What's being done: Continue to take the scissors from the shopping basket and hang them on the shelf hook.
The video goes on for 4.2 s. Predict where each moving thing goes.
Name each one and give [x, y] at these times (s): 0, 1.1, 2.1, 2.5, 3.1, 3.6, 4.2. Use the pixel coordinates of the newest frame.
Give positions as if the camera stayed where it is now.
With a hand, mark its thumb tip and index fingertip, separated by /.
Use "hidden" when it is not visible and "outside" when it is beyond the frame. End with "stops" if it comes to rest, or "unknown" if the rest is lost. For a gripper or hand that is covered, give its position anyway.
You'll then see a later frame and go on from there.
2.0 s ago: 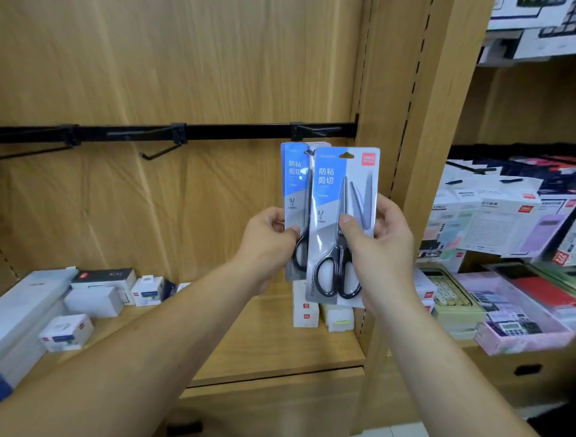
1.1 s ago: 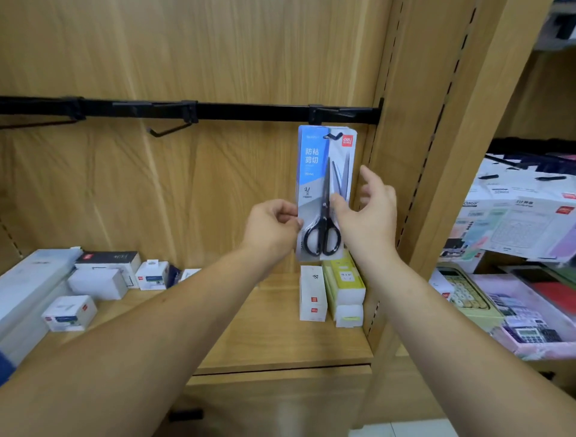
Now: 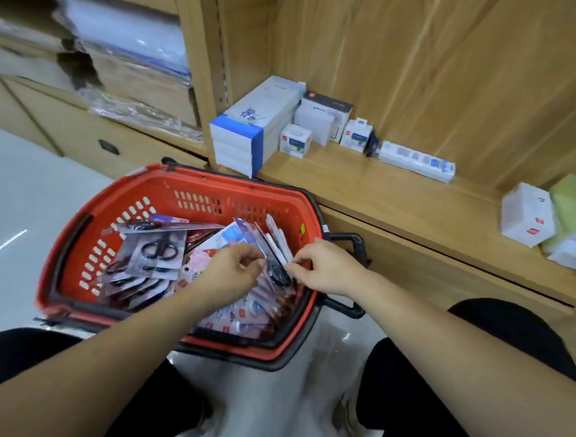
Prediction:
black scissors in blue-grey pack: hidden hidden [185, 240] [184, 239] [183, 211] [327, 171] [530, 163]
silver-bladed scissors in blue-grey pack: hidden hidden hidden hidden [179, 271] [300, 187] [485, 158]
black scissors in blue-grey pack: hidden hidden hidden hidden [170, 289] [287, 197] [462, 168]
left hand: [259, 263]/[263, 267] [169, 225]/[158, 214] [165, 237]/[158, 233] [178, 242]/[164, 223] [173, 215]/[161, 188] [307, 173]/[302, 141] [510, 162]/[485, 107]
right hand: [285, 265]/[303, 278] [216, 233]/[223, 224] [176, 241]/[193, 249] [179, 249]/[190, 240] [188, 210]/[187, 213] [331, 183]/[320, 168] [526, 171]/[518, 147]

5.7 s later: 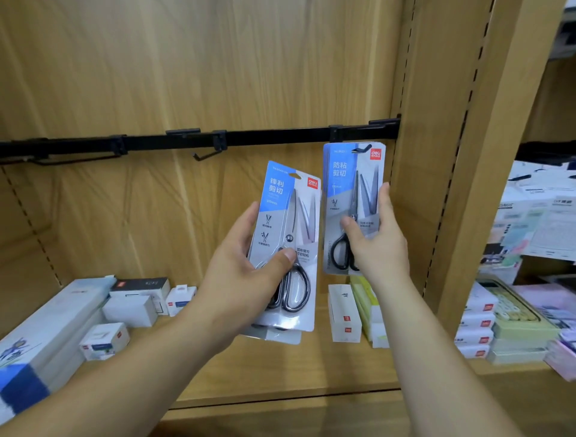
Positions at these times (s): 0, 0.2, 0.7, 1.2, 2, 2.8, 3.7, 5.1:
silver-bladed scissors in blue-grey pack: [286, 246] [292, 247] [351, 227] [373, 214] hidden hidden hidden hidden
black scissors in blue-grey pack: hidden hidden [325, 234] [319, 225] [355, 214] [377, 219] [347, 230] hidden
left hand: [292, 249]/[280, 202] [299, 251]/[284, 203] [320, 236]/[307, 191] [292, 222]/[301, 222] [324, 218]/[333, 212] [345, 217]/[341, 220] [159, 401]/[159, 400] outside
right hand: [346, 216]/[389, 182] [356, 216]/[392, 195] [362, 217]/[371, 203] [392, 209]/[402, 191] [389, 177]/[376, 182] [378, 188]/[393, 176] [177, 355]/[199, 365] outside

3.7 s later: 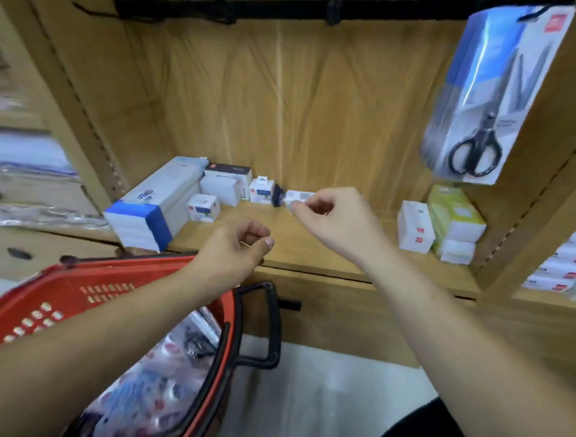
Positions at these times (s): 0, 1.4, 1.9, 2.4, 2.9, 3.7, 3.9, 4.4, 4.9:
silver-bladed scissors in blue-grey pack: hidden hidden [49, 359] [40, 370] [68, 358] [76, 359] [92, 353] [109, 342] [110, 332]
black scissors in blue-grey pack: hidden hidden hidden hidden hidden hidden hidden [128, 379] [134, 336]
left hand: [269, 240]/[269, 240] [47, 362]/[26, 378] [34, 373]/[44, 375] [34, 378]/[39, 374] [39, 373]/[55, 363] [56, 380]/[43, 388] [62, 373]/[56, 397] [67, 368]/[72, 374] [91, 352]/[103, 370]
right hand: [292, 204]/[303, 220] [99, 345]/[114, 356] [45, 365]/[67, 366] [11, 377]/[49, 380] [66, 362]/[74, 354] [80, 355]/[88, 348] [100, 347]/[116, 325] [122, 344]/[135, 314] [132, 323]/[127, 310]

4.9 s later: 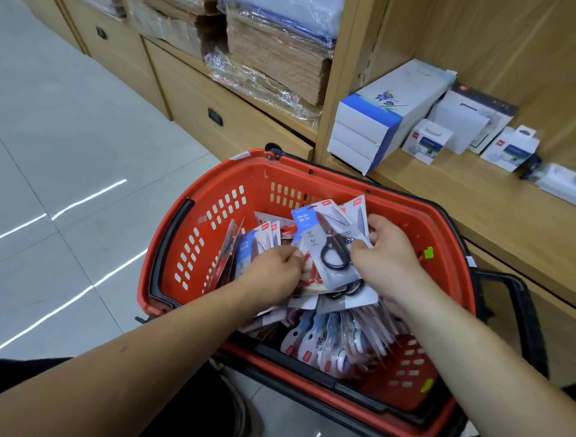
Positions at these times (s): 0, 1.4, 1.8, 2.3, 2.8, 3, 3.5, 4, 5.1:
silver-bladed scissors in blue-grey pack: [328, 243] [340, 237] [339, 244] [369, 256] [433, 245] [417, 249] [392, 227] [490, 212] outside
black scissors in blue-grey pack: [351, 261] [354, 266] [345, 280] [354, 289] [389, 263] [378, 267] [351, 237] [387, 200] outside
black scissors in blue-grey pack: hidden [302, 250] [304, 242] [309, 233] [312, 250] [312, 257] [327, 222] [337, 179] hidden
left hand: [298, 250]/[302, 272] [305, 272]/[275, 250] [319, 246]/[309, 255] [339, 245]/[350, 233] [328, 254]/[310, 243] [317, 264]/[302, 250] [329, 231]/[339, 235] [370, 217]/[376, 196] outside
right hand: [358, 248]/[347, 228] [372, 251]/[382, 225] [366, 262]/[357, 246] [366, 253]/[367, 250] [426, 256]/[438, 240] [413, 257]/[424, 241] [391, 243]/[398, 221] [476, 232]/[488, 213] outside

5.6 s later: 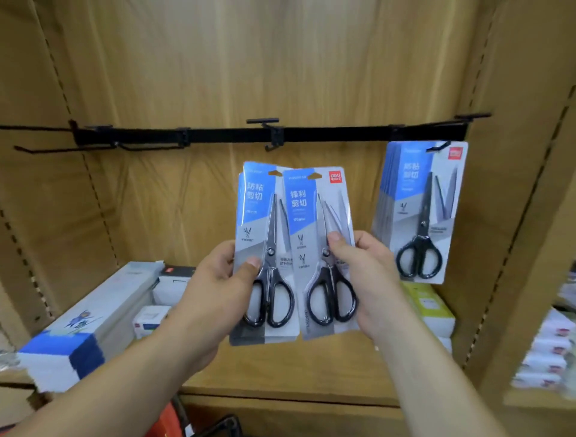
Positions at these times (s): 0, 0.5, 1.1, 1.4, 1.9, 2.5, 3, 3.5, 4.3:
silver-bladed scissors in blue-grey pack: [322, 252] [312, 227] [269, 221] [269, 219] [272, 212] [326, 211] [461, 224] [432, 210] [423, 191]
black scissors in blue-grey pack: [267, 250] [242, 229] [189, 231] [187, 236] [194, 237] [250, 238] [394, 224] [391, 233] [482, 223]
left hand: [254, 256]/[266, 250] [226, 241]/[238, 234] [171, 240]/[185, 234] [169, 243]/[182, 239] [174, 243]/[190, 237] [234, 242]/[249, 236] [378, 220]/[384, 221] [378, 231]/[387, 230] [430, 197]/[438, 213]
right hand: [326, 237]/[328, 244] [327, 213]/[327, 227] [278, 207]/[279, 224] [276, 206]/[275, 220] [282, 202]/[280, 212] [342, 200]/[345, 198] [481, 210]/[510, 176] [446, 206]/[466, 180] [517, 193]/[524, 189]

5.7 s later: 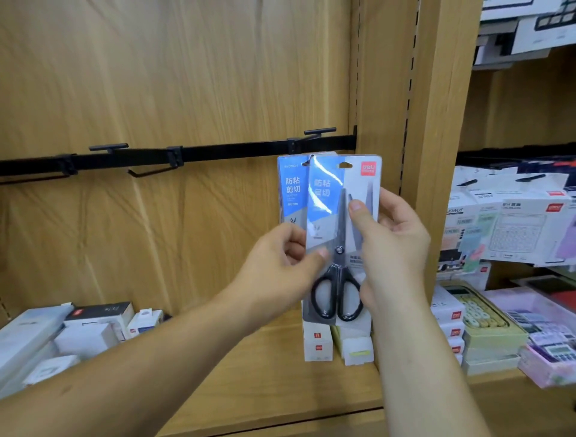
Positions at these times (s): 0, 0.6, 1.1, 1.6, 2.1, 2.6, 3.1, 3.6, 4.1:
black scissors in blue-grey pack: [341, 240] [321, 226] [316, 234] [310, 225] [309, 227] [246, 263] hidden hidden hidden
left hand: [319, 248]/[313, 249] [306, 239]/[298, 232] [300, 241]/[291, 235] [296, 249]/[280, 234] [287, 255]/[283, 253] outside outside outside outside
right hand: [356, 203]/[367, 187] [345, 208]/[353, 186] [340, 212]/[348, 191] [324, 241]/[340, 215] [330, 244]/[345, 237] outside outside outside outside

